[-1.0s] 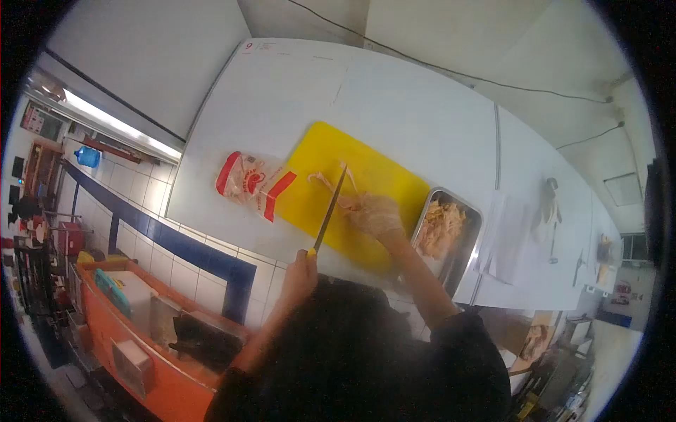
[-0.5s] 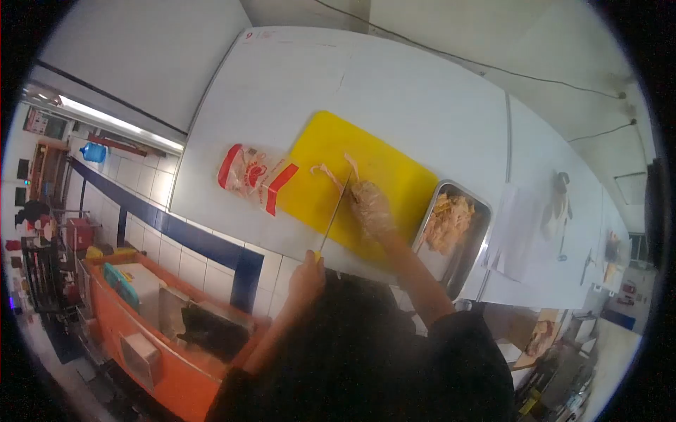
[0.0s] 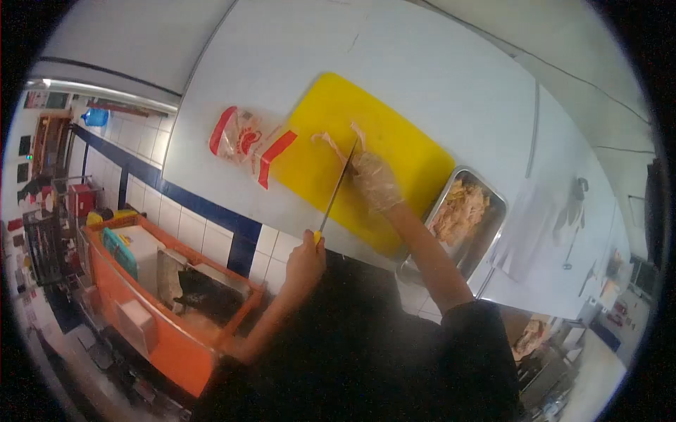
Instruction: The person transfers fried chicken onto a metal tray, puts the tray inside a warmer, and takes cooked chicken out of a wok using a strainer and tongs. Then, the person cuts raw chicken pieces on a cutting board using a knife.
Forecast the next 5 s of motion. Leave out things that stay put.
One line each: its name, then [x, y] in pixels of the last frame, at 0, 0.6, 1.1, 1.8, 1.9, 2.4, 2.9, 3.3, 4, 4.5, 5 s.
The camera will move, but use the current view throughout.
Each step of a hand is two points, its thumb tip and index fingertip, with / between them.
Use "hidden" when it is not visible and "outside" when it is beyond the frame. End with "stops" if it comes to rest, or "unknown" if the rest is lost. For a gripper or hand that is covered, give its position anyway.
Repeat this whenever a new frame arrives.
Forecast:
yellow-handled knife: [337, 191] [332, 214] [297, 190] [366, 195] [394, 196] [371, 177] [318, 151] [318, 152] [314, 168] [335, 214] [322, 301]
left hand: [322, 241]/[311, 239] [321, 259]/[312, 259] [296, 236]/[290, 239] [357, 239]/[348, 231] [375, 248]/[368, 237] [356, 228]/[351, 221] [323, 203]/[321, 197] [334, 201]/[330, 197] [325, 216]/[322, 213] [344, 246]/[333, 238] [303, 360]/[285, 351]
right hand: [357, 175]/[356, 169] [365, 163]/[367, 159] [344, 157]/[344, 143] [467, 252]/[469, 239] [432, 258]/[430, 242] [397, 245]/[377, 241] [380, 223]/[356, 216] [404, 219]/[396, 202] [397, 190]/[363, 206] [385, 167]/[382, 155] [308, 317]/[303, 301]

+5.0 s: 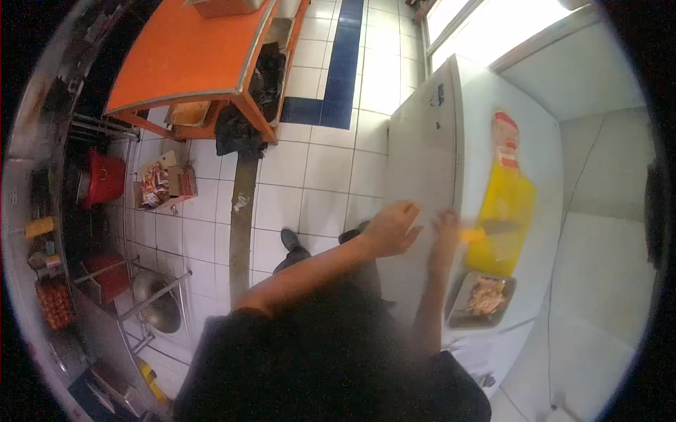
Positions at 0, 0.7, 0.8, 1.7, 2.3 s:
left hand: [417, 229]/[420, 206] [244, 198]/[242, 201] [226, 234]/[225, 233] [161, 236]/[167, 238] [125, 202]/[126, 204]
right hand: [447, 219]/[448, 209] [296, 121]/[286, 133] [257, 114]/[259, 123] [206, 167]/[208, 166] [121, 114]/[127, 110]

